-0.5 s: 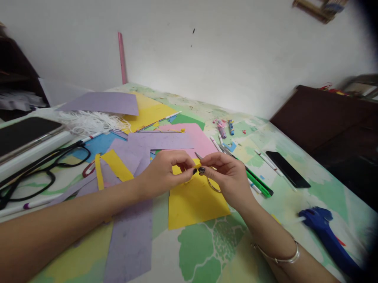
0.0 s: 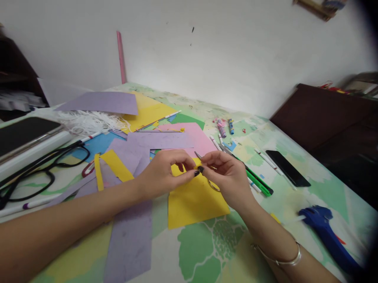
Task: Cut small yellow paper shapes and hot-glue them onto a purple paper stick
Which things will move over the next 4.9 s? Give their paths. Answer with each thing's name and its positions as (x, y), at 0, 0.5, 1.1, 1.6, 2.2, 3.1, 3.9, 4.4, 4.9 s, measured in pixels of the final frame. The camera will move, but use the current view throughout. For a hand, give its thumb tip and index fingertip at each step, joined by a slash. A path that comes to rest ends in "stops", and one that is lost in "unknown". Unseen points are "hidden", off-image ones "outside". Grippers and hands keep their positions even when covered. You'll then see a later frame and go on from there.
small yellow paper piece: (198, 165) (198, 164) (195, 169) (197, 169) (185, 143) (193, 153) (194, 157) (193, 157) (191, 157)
left hand: (194, 170)/(193, 174) (196, 166)/(195, 172) (189, 173)/(190, 176) (195, 171)/(196, 173) (188, 143)/(183, 146) (196, 157)/(194, 155) (200, 158)/(198, 161) (197, 158)/(196, 160) (193, 160)/(194, 161)
right hand: (199, 169)/(202, 163) (202, 168)/(203, 159) (200, 174)/(201, 165) (199, 172)/(200, 169) (216, 175)/(214, 169) (185, 181)/(205, 183) (185, 179)/(204, 182) stops

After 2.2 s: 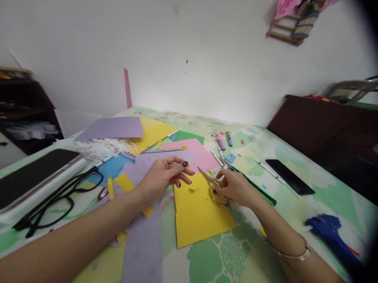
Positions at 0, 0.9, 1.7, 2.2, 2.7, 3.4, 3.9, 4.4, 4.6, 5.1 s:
gold-handled scissors: (213, 186) (205, 191) (204, 190) (204, 189) (204, 189) (203, 189) (203, 189) (203, 190) (204, 189) (210, 181)
small yellow paper piece: (187, 164) (194, 172) (195, 176) (194, 176) (192, 176) (189, 176) (189, 177) (188, 177) (188, 177) (190, 170)
left hand: (189, 163)/(185, 166) (197, 176)/(195, 174) (200, 177)/(199, 179) (198, 177)/(197, 178) (194, 179)/(195, 180) (190, 179)/(193, 181) (188, 180)/(191, 181) (187, 181)/(190, 182) (188, 180)/(190, 181) (189, 170)/(190, 170)
right hand: (218, 190)/(216, 184) (189, 199)/(207, 199) (188, 197)/(206, 198) (186, 198)/(207, 198) (186, 196)/(208, 199) (187, 199)/(210, 199) (187, 199)/(212, 200) (188, 200)/(211, 199) (189, 198)/(211, 198) (195, 186)/(212, 192)

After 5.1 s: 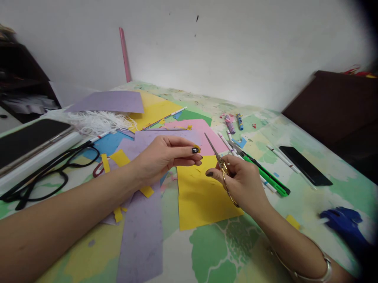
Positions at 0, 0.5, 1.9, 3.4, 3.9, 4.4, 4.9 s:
gold-handled scissors: (221, 164) (222, 163) (218, 172) (220, 172) (219, 172) (220, 171) (221, 167)
small yellow paper piece: (198, 149) (198, 148) (206, 157) (202, 155) (200, 155) stops
left hand: (198, 149)/(198, 150) (197, 147)/(200, 144) (207, 155)/(210, 153) (207, 157)/(208, 156) (203, 156)/(209, 156) (202, 155)/(203, 157) (201, 159)/(202, 152)
right hand: (203, 169)/(223, 177) (204, 170)/(223, 176) (199, 175)/(223, 183) (200, 178)/(223, 183) (200, 181)/(223, 181) (202, 177)/(224, 179) (202, 171)/(227, 179)

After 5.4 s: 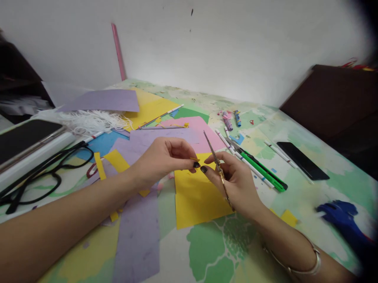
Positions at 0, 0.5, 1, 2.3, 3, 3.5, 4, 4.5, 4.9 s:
gold-handled scissors: (219, 167) (220, 170) (231, 166) (214, 175) (215, 175) (214, 175) (213, 175) stops
small yellow paper piece: (198, 163) (199, 169) (207, 164) (207, 161) (207, 161) (205, 160) (202, 159) (199, 159) (197, 160)
left hand: (197, 166)/(196, 161) (204, 176)/(201, 170) (209, 168)/(207, 166) (209, 161)/(211, 160) (210, 162)/(212, 162) (210, 162)/(208, 161) (207, 160)/(206, 160) (201, 162)/(205, 160) (201, 163)/(203, 162)
right hand: (203, 169)/(206, 166) (204, 174)/(204, 173) (210, 167)/(211, 169) (196, 180)/(213, 182) (200, 177)/(213, 184) (199, 178)/(215, 185) (197, 178)/(217, 186) (195, 180)/(217, 188) (195, 181)/(216, 188)

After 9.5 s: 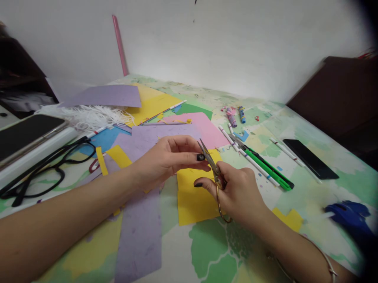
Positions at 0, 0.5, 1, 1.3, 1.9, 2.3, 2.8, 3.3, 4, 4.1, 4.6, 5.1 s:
left hand: (206, 158)/(205, 158) (206, 159)/(205, 158) (205, 157)/(205, 155) (203, 158)/(204, 156) (201, 158)/(205, 155) (199, 158)/(204, 156) (200, 158)/(204, 155) (201, 160)/(204, 159) (200, 161)/(205, 160) (200, 159)/(204, 160) (200, 158)/(204, 157) (198, 156)/(202, 154)
right hand: (193, 176)/(222, 187) (195, 175)/(221, 187) (195, 175)/(221, 186) (195, 176)/(222, 186) (196, 178)/(221, 186) (194, 177)/(219, 187) (195, 175)/(220, 188) (194, 178)/(213, 187) (194, 177)/(211, 185) (194, 176)/(213, 186) (194, 176)/(217, 187) (194, 176)/(220, 187)

